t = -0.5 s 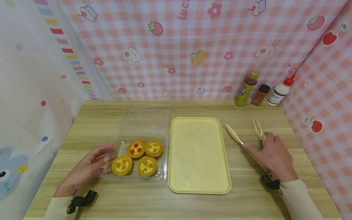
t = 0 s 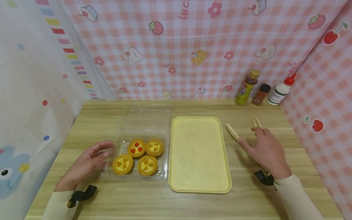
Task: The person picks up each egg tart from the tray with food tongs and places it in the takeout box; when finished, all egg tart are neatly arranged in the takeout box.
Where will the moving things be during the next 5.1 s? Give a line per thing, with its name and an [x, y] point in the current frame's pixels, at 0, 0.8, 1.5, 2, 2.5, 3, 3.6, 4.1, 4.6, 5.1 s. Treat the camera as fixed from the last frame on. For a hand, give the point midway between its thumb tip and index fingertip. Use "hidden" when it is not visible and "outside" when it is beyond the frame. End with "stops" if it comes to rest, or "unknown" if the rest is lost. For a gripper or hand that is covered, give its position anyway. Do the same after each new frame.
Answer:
left hand: [113, 146] [113, 131] [120, 125] [121, 125] [119, 127] [117, 129] [114, 125] [114, 130] [115, 134] [113, 143]
right hand: [241, 134] [196, 123] [168, 123] [166, 125] [165, 122] [167, 119] [167, 122] [166, 127] [166, 132] [168, 140]

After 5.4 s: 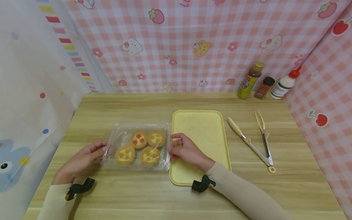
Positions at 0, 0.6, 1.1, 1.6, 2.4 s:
left hand: [112, 145] [109, 157] [108, 166] [109, 166] [110, 164]
right hand: [169, 142] [167, 152] [165, 161] [165, 167] [166, 166]

